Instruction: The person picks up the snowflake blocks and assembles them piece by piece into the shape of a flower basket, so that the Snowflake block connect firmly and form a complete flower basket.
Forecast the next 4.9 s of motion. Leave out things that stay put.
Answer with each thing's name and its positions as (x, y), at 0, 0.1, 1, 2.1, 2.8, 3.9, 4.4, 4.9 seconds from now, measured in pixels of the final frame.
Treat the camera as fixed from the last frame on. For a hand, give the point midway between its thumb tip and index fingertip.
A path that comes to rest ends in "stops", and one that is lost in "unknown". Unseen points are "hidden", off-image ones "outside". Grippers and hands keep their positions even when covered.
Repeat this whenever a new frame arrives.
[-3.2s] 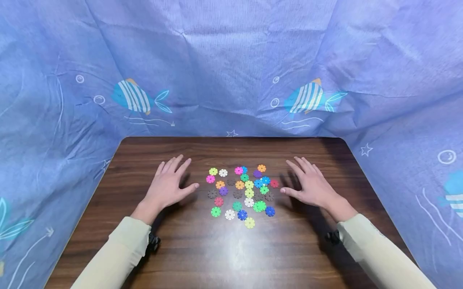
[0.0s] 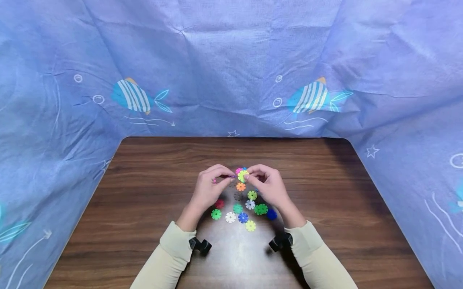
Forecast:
purple snowflake block: (235, 176) (234, 176) (236, 177) (224, 170) (230, 172) (234, 179) stops
yellow snowflake block: (243, 176) (242, 176) (242, 177) (230, 168) (235, 170) (240, 176) stops
light blue snowflake block: hidden hidden hidden (266, 180) (245, 171) (246, 177) stops
left hand: (234, 177) (234, 179) (238, 179) (225, 171) (230, 175) (235, 181) stops
right hand: (247, 177) (245, 178) (245, 177) (267, 180) (248, 173) (245, 178) stops

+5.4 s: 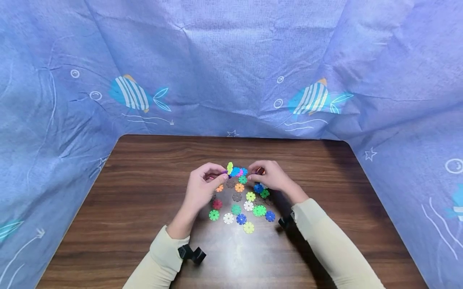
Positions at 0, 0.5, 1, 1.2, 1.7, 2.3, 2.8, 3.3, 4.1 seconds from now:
teal green snowflake block: (243, 180) (243, 180) (246, 175) (246, 171) (247, 171) (243, 175) (245, 176) (244, 176) (237, 174)

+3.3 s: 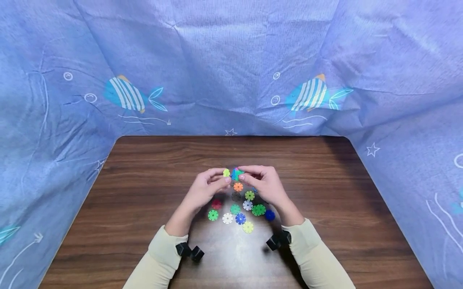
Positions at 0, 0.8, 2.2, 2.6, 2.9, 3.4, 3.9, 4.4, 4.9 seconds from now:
purple snowflake block: hidden (225, 176) (228, 179) (230, 179) (232, 181) (234, 184) (235, 190) (232, 188) (231, 182)
yellow snowflake block: (226, 173) (219, 169) (219, 174) (219, 174) (222, 175) (224, 179) (223, 182) (222, 185) (222, 188)
light blue snowflake block: (235, 176) (228, 169) (224, 171) (225, 170) (227, 171) (229, 175) (225, 178) (222, 181) hidden
teal green snowflake block: (239, 175) (232, 173) (232, 170) (232, 169) (235, 171) (236, 174) (234, 181) (228, 178) (223, 175)
light blue snowflake block: (241, 170) (241, 170) (241, 173) (238, 175) (238, 176) (239, 179) (239, 183) (232, 179) (229, 172)
right hand: (238, 174) (243, 170) (244, 174) (240, 177) (240, 178) (240, 179) (240, 182) (246, 173) (260, 169)

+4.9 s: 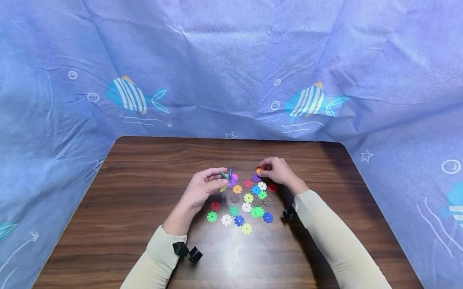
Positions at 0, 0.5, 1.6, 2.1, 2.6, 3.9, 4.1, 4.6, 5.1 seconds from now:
purple snowflake block: (232, 183) (232, 183) (233, 184) (235, 184) (235, 185) (224, 177) (223, 175) (225, 173) (227, 174)
teal green snowflake block: (225, 176) (225, 175) (226, 176) (227, 177) (227, 178) (215, 177) (215, 174) stops
light blue snowflake block: (231, 173) (231, 173) (232, 174) (234, 175) (234, 176) (219, 171) stops
orange snowflake block: (260, 170) (261, 171) (243, 175) (242, 177) (242, 178) (226, 168) (224, 165) stops
purple snowflake block: (256, 178) (256, 178) hidden hidden hidden hidden hidden (255, 178) (250, 168)
right hand: (259, 171) (261, 172) (245, 175) (244, 178) (243, 179) (242, 173) (249, 173) (255, 178) (251, 169)

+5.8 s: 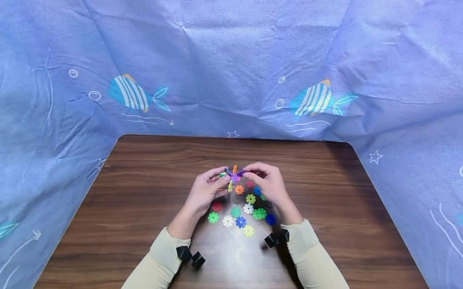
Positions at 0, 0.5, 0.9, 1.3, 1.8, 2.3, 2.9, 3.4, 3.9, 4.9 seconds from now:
purple snowflake block: (234, 179) (234, 181) (233, 181) (225, 176) (223, 174) (224, 175) (225, 175) (228, 177) (229, 178) (213, 168)
yellow snowflake block: (231, 187) (231, 190) (230, 190) (224, 185) (222, 184) (223, 185) (226, 185) (228, 186) (231, 187) (220, 174)
teal green snowflake block: (224, 175) (224, 177) (222, 177) (218, 176) (212, 175) (213, 176) hidden hidden hidden hidden
light blue snowflake block: (229, 172) (229, 174) (227, 174) (218, 171) (217, 170) (217, 170) (217, 171) (220, 172) (221, 174) (213, 177)
orange snowflake block: (235, 169) (236, 172) (234, 173) (224, 167) (222, 166) (223, 166) (221, 167) (226, 168) (226, 170) (206, 162)
purple snowflake block: (242, 173) (240, 176) (239, 177) (229, 170) (227, 169) (229, 169) (228, 169) (232, 171) (232, 172) (211, 160)
pink snowflake block: (235, 178) (235, 178) (235, 178) (235, 178) (235, 178) (236, 177) (238, 170) (237, 175) (236, 177) (218, 162)
left hand: (228, 174) (229, 177) (229, 177) (220, 174) (219, 171) (221, 171) (222, 173) (224, 172) (225, 173) (210, 166)
right hand: (245, 174) (240, 178) (240, 177) (238, 170) (236, 177) (236, 178) (239, 171) (239, 177) (237, 178) (225, 172)

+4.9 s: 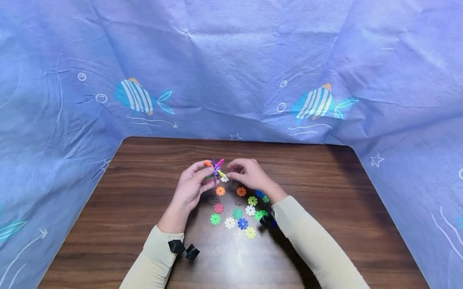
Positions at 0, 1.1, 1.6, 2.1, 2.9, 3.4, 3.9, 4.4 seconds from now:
purple snowflake block: (216, 169) (218, 169) (227, 174) (229, 174) (229, 174) (230, 176) stops
yellow snowflake block: (223, 175) (225, 176) (235, 181) (235, 181) (236, 181) (237, 183) stops
light blue snowflake block: (216, 178) (218, 178) (228, 182) (229, 183) (229, 183) (230, 185) stops
orange snowflake block: (209, 164) (210, 165) (220, 170) (221, 170) (221, 170) (223, 171) stops
purple snowflake block: (214, 161) (216, 163) (225, 167) (226, 167) (227, 167) (229, 169) stops
pink snowflake block: (221, 163) (223, 163) (232, 169) (233, 169) (233, 169) (235, 171) stops
white snowflake block: (224, 178) (232, 164) (237, 174) stops
left hand: (213, 167) (214, 168) (224, 172) (225, 171) (225, 171) (227, 171) stops
right hand: (227, 173) (232, 165) (242, 175) (240, 176) stops

